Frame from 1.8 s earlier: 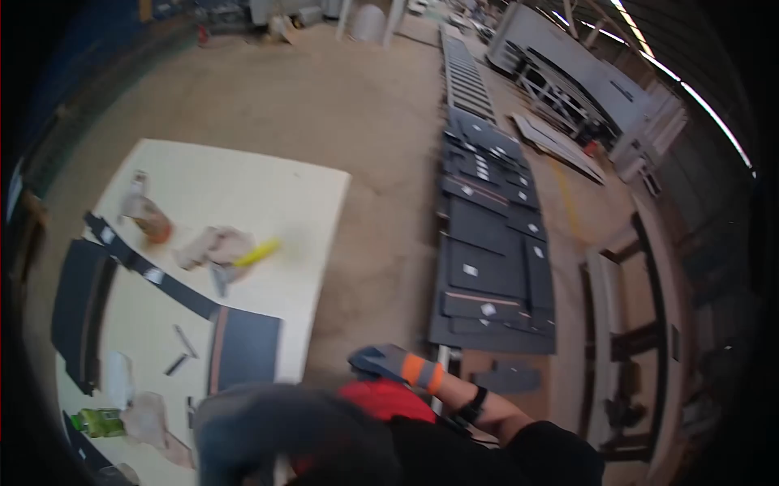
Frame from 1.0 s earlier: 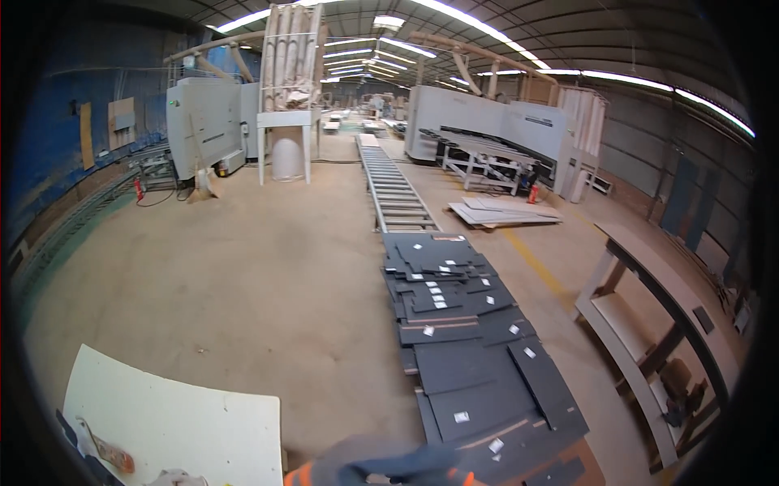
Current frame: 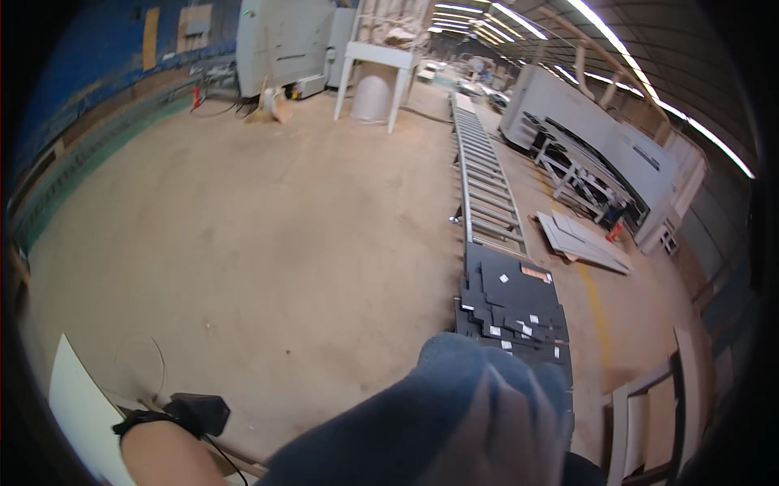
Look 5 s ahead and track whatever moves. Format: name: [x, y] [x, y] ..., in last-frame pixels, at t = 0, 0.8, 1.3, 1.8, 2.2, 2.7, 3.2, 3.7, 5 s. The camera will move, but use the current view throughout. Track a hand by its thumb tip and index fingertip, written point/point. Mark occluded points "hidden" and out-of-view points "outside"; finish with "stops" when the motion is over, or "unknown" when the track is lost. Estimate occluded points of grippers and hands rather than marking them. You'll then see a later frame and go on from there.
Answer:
yellow air blow gun with hose: hidden hidden [88, 351] [110, 377] [127, 383] [132, 358] [152, 298] [304, 286] [426, 467]
left hand: [454, 467]/[459, 436] [121, 321]/[117, 314] [96, 369]/[81, 381] [94, 378]/[79, 382] [92, 369]/[78, 376] [88, 356]/[75, 365] [226, 318]/[242, 325] [277, 304]/[277, 321] [454, 386]/[446, 392]
right hand: [390, 387]/[394, 386] [265, 328]/[272, 332] [173, 319]/[178, 318] [172, 359]/[171, 362] [206, 351]/[207, 354] [127, 314]/[131, 314] [159, 267]/[167, 273] [199, 306]/[213, 310] [436, 449]/[439, 458]

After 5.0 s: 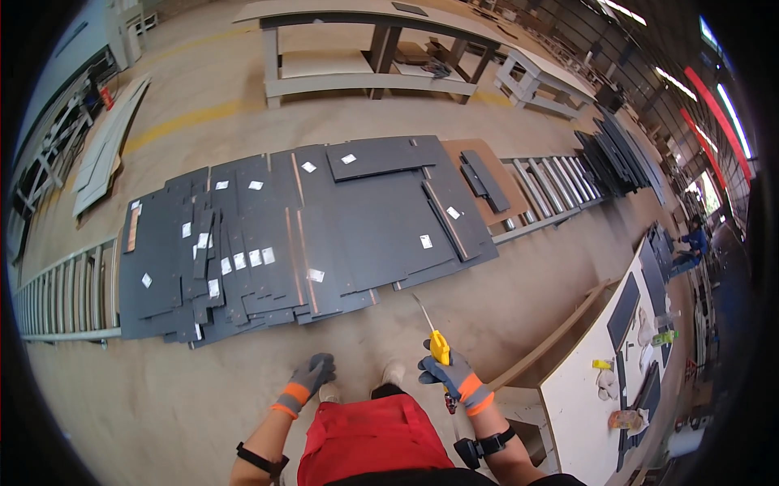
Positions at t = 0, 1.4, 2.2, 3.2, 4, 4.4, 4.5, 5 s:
yellow air blow gun with hose: [439, 347] [484, 230] [462, 245] [424, 249] [350, 285] [351, 293] [358, 281] [364, 278]
small gray strip with white label: [240, 261] [240, 261] [240, 261] [240, 261] [238, 261] [265, 258] [259, 260] [252, 256]
small gray strip with white label: [254, 258] [254, 258] [254, 258] [254, 258] [253, 258] [284, 254] [277, 257] [267, 250]
small gray strip with white label: [268, 255] [268, 255] [268, 255] [268, 255] [265, 254] [294, 251] stops
left hand: [327, 359]/[333, 359] [396, 272]/[392, 278] [344, 248]/[353, 250] [333, 279]/[341, 281] [275, 270]/[243, 270] [302, 282]/[285, 274] [293, 283]/[276, 273] [290, 278]/[263, 271]
right hand: [429, 361]/[427, 344] [480, 229]/[473, 226] [469, 239]/[457, 246] [428, 248]/[415, 250] [317, 276]/[316, 274] [325, 284]/[322, 278] [331, 274]/[328, 268] [339, 266]/[339, 268]

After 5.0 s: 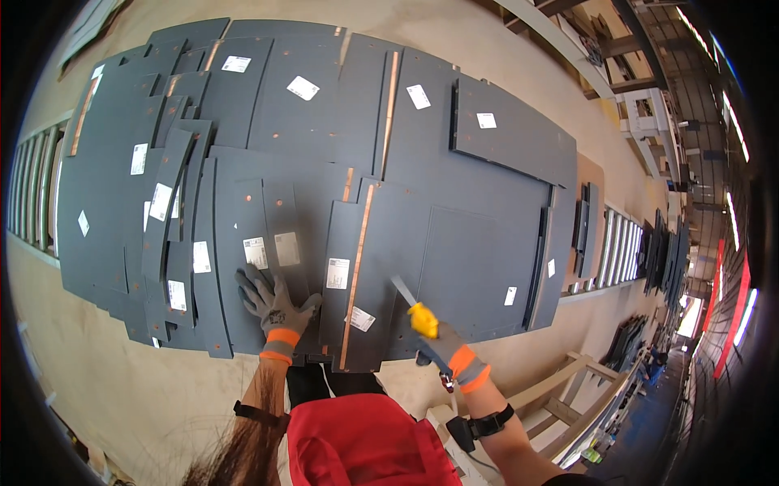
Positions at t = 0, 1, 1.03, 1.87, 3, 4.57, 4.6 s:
yellow air blow gun with hose: [422, 320] [456, 349] [456, 350] [479, 345] [456, 349] [510, 329] [506, 327]
gray panel with groove and end label: [376, 277] [395, 270] [394, 270] [391, 279] hidden [458, 255] [451, 253]
wide gray panel with corner holes: [460, 273] [460, 273] [460, 273] [460, 273] [427, 276] [496, 272] [496, 272]
left hand: [315, 299]/[270, 266] [416, 321]/[385, 292] [416, 320]/[383, 290] [370, 309]/[377, 267] [359, 278]/[367, 269] [433, 251]/[421, 244] [428, 252]/[416, 242]
right hand: [411, 338]/[407, 331] [445, 362]/[442, 345] [444, 363]/[440, 346] [468, 347]/[471, 334] [448, 354]/[439, 351] [505, 333]/[497, 334] [504, 332]/[497, 334]

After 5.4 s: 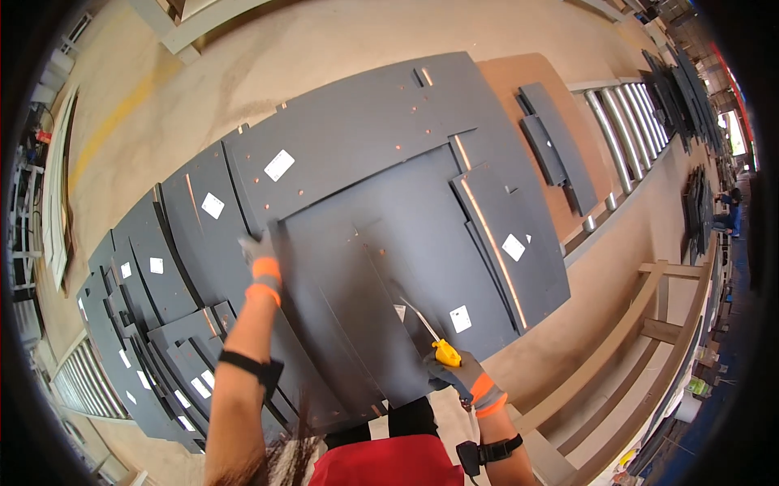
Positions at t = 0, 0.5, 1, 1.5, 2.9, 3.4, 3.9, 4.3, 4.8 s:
yellow air blow gun with hose: [446, 352] [442, 342] [470, 287] [455, 315] [425, 325] [484, 386] [438, 217] [465, 173] [409, 222]
long gray panel with holes and label: [347, 148] [339, 149] [312, 141] [327, 196] [365, 322] stops
left hand: [282, 224]/[259, 229] [258, 213]/[263, 234] [227, 251]/[250, 251] [247, 283]/[271, 297] [297, 258]/[286, 256] [292, 242]/[277, 232] [305, 202]/[303, 164] [293, 209]/[290, 152] [286, 226]/[298, 180]
right hand: [430, 363]/[429, 359] [428, 355]/[425, 344] [452, 302]/[443, 304] [436, 328]/[424, 325] [430, 337]/[434, 321] [480, 400]/[485, 392] [435, 227]/[447, 220] [449, 191]/[451, 199] [404, 238]/[415, 243]

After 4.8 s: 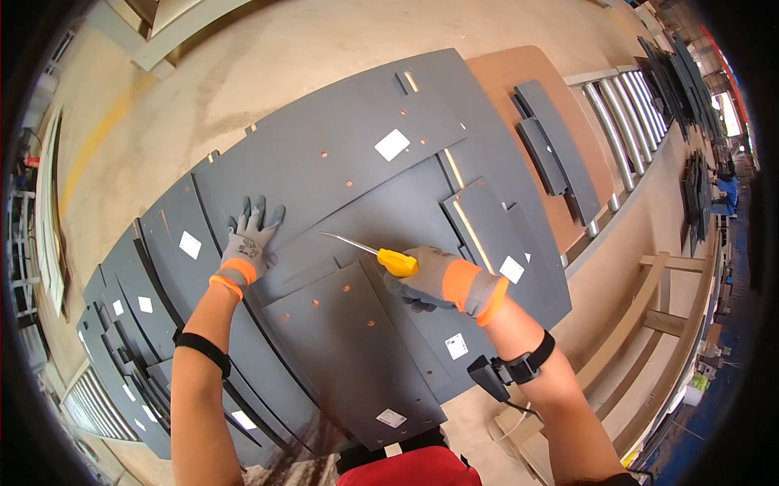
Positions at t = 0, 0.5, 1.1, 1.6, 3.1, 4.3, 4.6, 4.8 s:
yellow air blow gun with hose: [397, 262] [415, 256] [433, 276] [418, 266] [538, 368] [528, 383] [517, 365] [516, 356]
long gray panel with holes and label: [338, 168] [334, 165] [333, 164] [328, 162] [322, 351] [327, 342] stops
narrow gray panel with groove and label: [497, 243] [497, 243] [497, 243] [497, 243] [497, 243] [488, 284] [440, 296] [432, 294]
left hand: [269, 260]/[277, 210] [295, 256]/[263, 194] [292, 255]/[261, 187] [265, 244]/[269, 219] [354, 435]/[348, 426] [482, 334]/[482, 328] [439, 347]/[441, 340] [437, 342]/[438, 336]
right hand: [392, 281]/[403, 285] [405, 273]/[411, 275] [419, 295]/[415, 293] [404, 279]/[402, 278] [525, 377]/[518, 374] [521, 390]/[511, 382] [509, 373]/[502, 373] [506, 367]/[504, 368]

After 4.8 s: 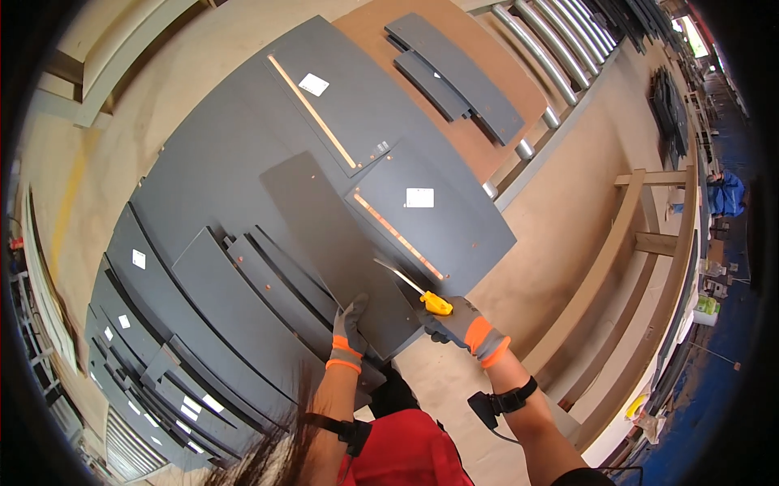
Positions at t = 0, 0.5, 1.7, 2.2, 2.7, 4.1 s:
yellow air blow gun with hose: [436, 304] [470, 273] [495, 211] [494, 218] [443, 308] [409, 246]
narrow gray panel with groove and label: [337, 252] [352, 235] [318, 227] [312, 229] [288, 197] [288, 197]
short gray panel with groove and label: [410, 210] [410, 210] [408, 214] [411, 217] [367, 258] [280, 346]
left hand: [357, 300]/[362, 294] [349, 296]/[343, 310] [386, 265]/[385, 263] [384, 272]/[383, 261] [333, 289]/[357, 276] [252, 362]/[249, 367]
right hand: [423, 317]/[426, 319] [461, 284]/[461, 290] [478, 217]/[478, 215] [481, 222]/[481, 226] [431, 320]/[426, 323] [388, 259]/[390, 266]

